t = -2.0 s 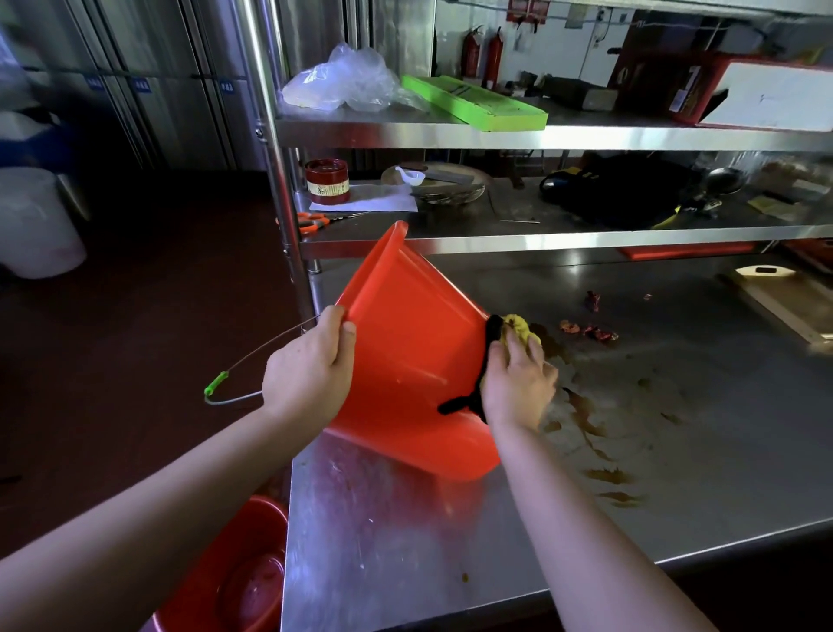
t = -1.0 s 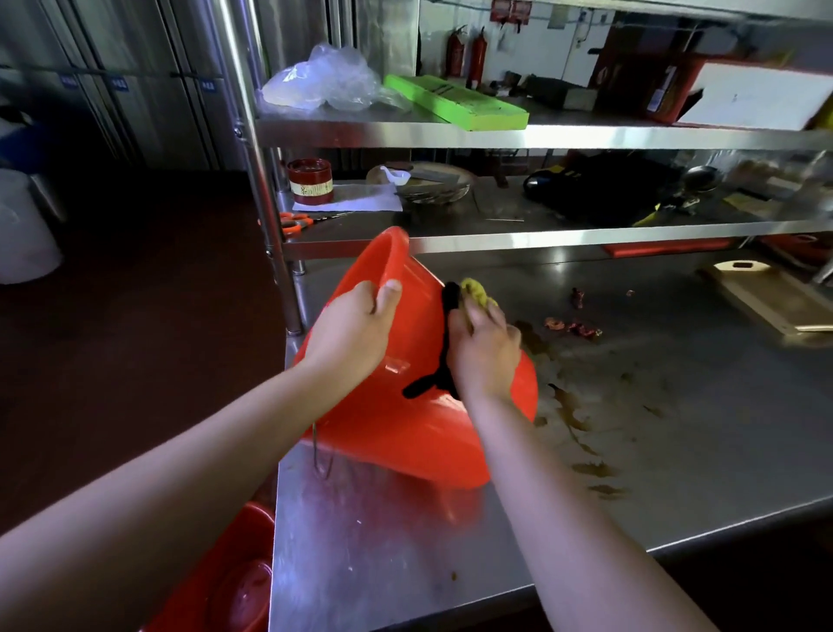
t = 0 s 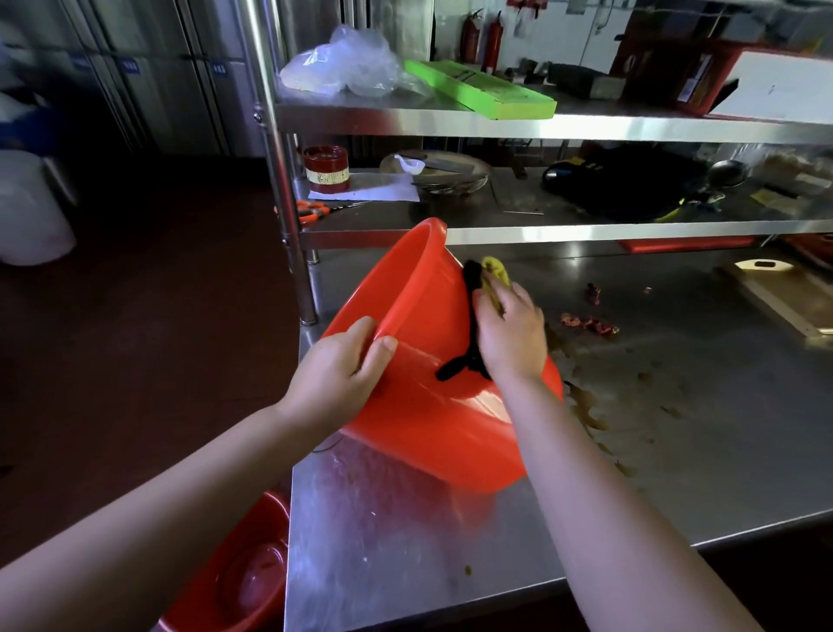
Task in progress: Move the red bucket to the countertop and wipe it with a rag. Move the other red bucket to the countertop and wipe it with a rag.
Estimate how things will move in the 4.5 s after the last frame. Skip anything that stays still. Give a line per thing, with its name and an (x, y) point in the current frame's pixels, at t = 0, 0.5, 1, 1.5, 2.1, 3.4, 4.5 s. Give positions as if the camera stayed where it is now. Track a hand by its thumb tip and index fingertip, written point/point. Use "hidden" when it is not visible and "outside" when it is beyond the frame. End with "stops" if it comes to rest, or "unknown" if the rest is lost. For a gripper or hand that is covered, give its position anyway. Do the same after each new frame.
red plastic bucket: (427, 365) (415, 380) (413, 355) (416, 369) (383, 382) outside (50, 619)
red plastic bucket: (241, 573) (241, 573) (241, 573) (241, 573) (241, 573) (241, 573) (219, 558)
yellow rag with black trim: (487, 287) (518, 337) (500, 321) (443, 259) (480, 334) (74, 472) (207, 551)
left hand: (393, 334)/(371, 353) (417, 241)/(415, 272) (372, 286)/(371, 299) (376, 312)/(372, 317) (366, 253)/(361, 280) outside outside
right hand: (485, 290)/(487, 269) (513, 345)/(513, 325) (493, 330)/(500, 310) (437, 269)/(442, 242) (473, 344)/(477, 318) (75, 486)/(73, 417) (202, 561)/(215, 525)

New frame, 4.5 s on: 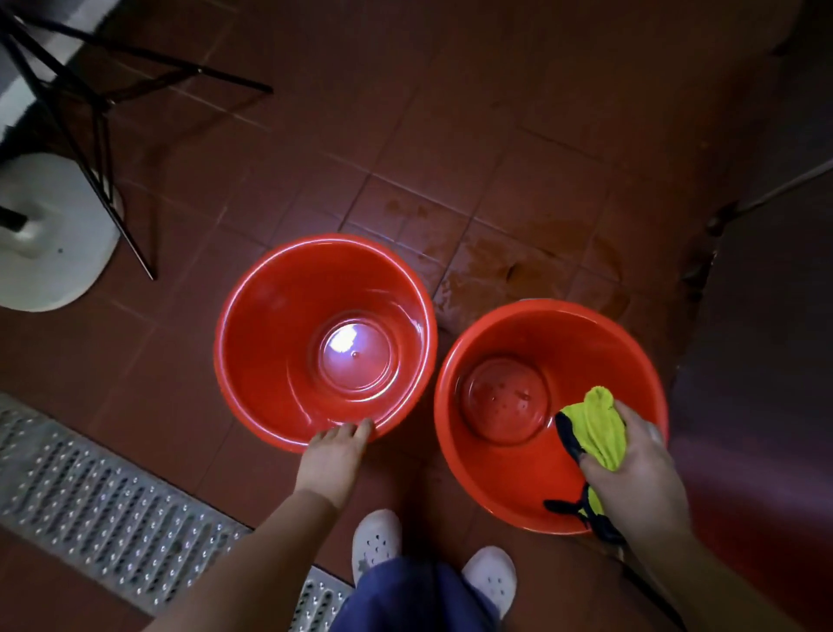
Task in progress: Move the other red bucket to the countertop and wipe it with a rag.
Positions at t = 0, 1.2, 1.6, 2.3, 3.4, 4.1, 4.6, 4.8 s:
red plastic bucket: (327, 341) (354, 367) stops
red plastic bucket: (547, 414) outside hidden hidden hidden hidden hidden hidden
yellow rag with black trim: (594, 440) outside hidden hidden hidden hidden hidden hidden
left hand: (343, 461)/(361, 436) (691, 475)/(630, 417) unknown

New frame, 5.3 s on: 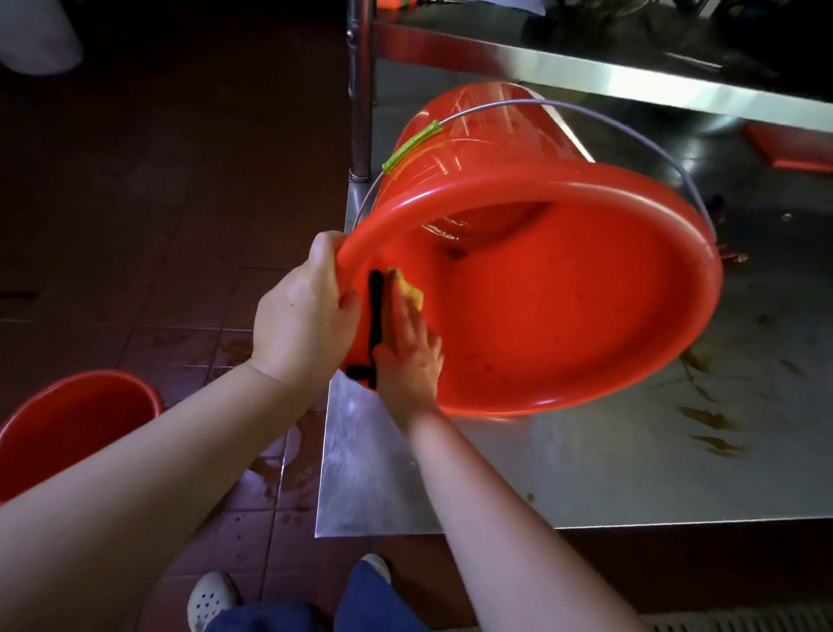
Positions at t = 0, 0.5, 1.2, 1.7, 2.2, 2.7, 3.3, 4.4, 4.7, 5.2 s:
red plastic bucket: (523, 258) (547, 264) (530, 270) (534, 271) (520, 261) (524, 257) (549, 259) (537, 266) (526, 270) (523, 270)
yellow rag with black trim: (398, 300) (447, 344) (427, 334) (507, 326) (499, 289) (459, 267) (421, 290) (406, 334) (479, 347) (394, 320)
left hand: (351, 277)/(340, 242) (369, 281)/(370, 240) (371, 323)/(346, 311) (362, 325)/(351, 298) (354, 317)/(339, 275) (349, 321)/(352, 275) (367, 304)/(373, 263) (378, 274)/(381, 213) (372, 253)/(383, 199) (358, 254)/(375, 181)
right hand: (380, 348)/(394, 287) (428, 389)/(437, 325) (411, 384)/(414, 316) (477, 357)/(491, 308) (483, 322)/(479, 279) (451, 294)/(444, 254) (413, 327)/(408, 282) (388, 398)/(392, 319) (482, 387)/(454, 332) (383, 362)/(385, 306)

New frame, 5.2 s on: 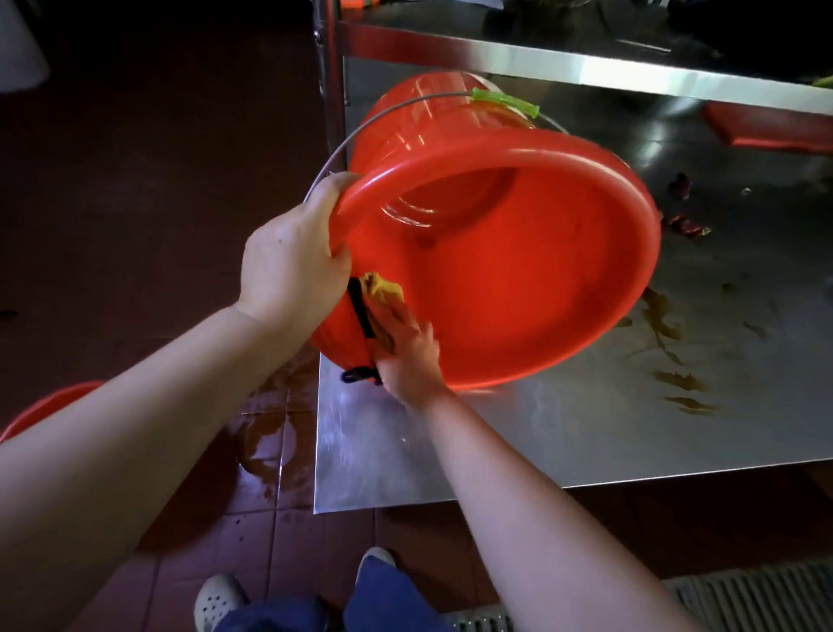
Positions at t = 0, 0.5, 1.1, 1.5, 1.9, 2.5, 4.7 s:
red plastic bucket: (488, 241) (486, 224) (476, 219) (486, 217) (502, 222) (511, 225) (500, 217)
yellow rag with black trim: (376, 302) (397, 251) (393, 239) (447, 309) (379, 306) (445, 322) (391, 258)
left hand: (335, 235)/(346, 165) (344, 228)/(355, 184) (338, 224)/(351, 185) (342, 226)/(355, 183) (362, 210)/(380, 166) (375, 327)/(346, 298) (349, 259)/(347, 247)
right hand: (368, 343)/(366, 290) (379, 270)/(391, 238) (368, 233)/(387, 219) (457, 352)/(426, 309) (350, 353)/(362, 295) (437, 371)/(440, 321) (384, 237)/(380, 220)

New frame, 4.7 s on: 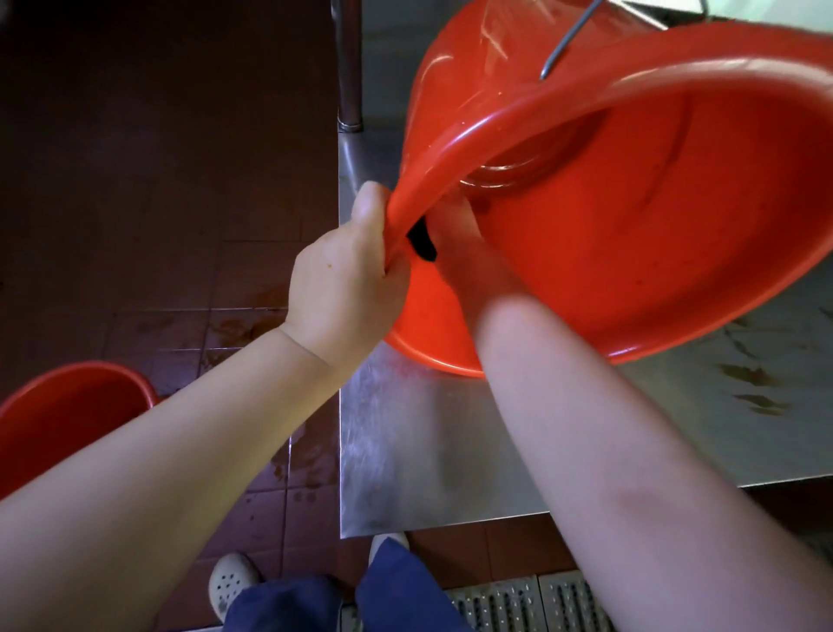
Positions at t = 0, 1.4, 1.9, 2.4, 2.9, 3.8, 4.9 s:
red plastic bucket: (605, 182) (565, 194) (562, 159) (559, 154) (533, 166) (538, 170) (574, 189)
yellow rag with black trim: (427, 232) (399, 296) (509, 284) (520, 238) (483, 223) (442, 204) (474, 317)
left hand: (388, 239)/(387, 222) (367, 295)/(336, 265) (362, 229)/(348, 182) (355, 217)/(353, 159) (309, 221)/(304, 172) (325, 219)/(326, 158) (370, 292)/(337, 278)
right hand: (418, 205)/(415, 185) (383, 364)/(384, 276) (490, 328)/(484, 270) (501, 300)/(503, 230) (480, 249)/(465, 211) (404, 230)/(433, 186) (484, 369)/(458, 307)

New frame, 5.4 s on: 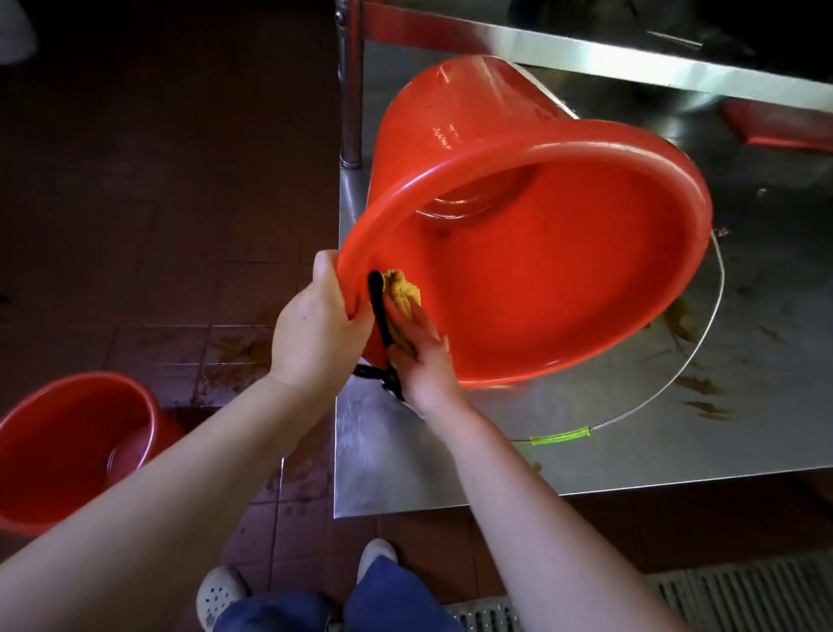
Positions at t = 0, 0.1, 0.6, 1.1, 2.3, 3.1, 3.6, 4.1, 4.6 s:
red plastic bucket: (521, 228) (515, 232) (526, 233) (540, 230) (552, 230) (532, 234) (528, 238) (550, 236) (553, 231)
yellow rag with black trim: (394, 302) (425, 317) (389, 270) (481, 266) (508, 327) (478, 324) (432, 328) (406, 274) (484, 272)
left hand: (367, 283)/(344, 267) (348, 281)/(333, 249) (358, 280)/(348, 234) (359, 272)/(364, 213) (382, 265)/(391, 216) (379, 255)/(345, 160) (366, 297)/(342, 274) (383, 283)/(367, 251) (377, 271)/(370, 235)
right hand: (391, 349)/(379, 296) (430, 358)/(412, 306) (358, 309)/(369, 257) (460, 288)/(471, 250) (507, 377)/(490, 323) (471, 368)/(455, 318) (437, 378)/(425, 312) (381, 302)/(391, 253) (446, 292)/(470, 253)

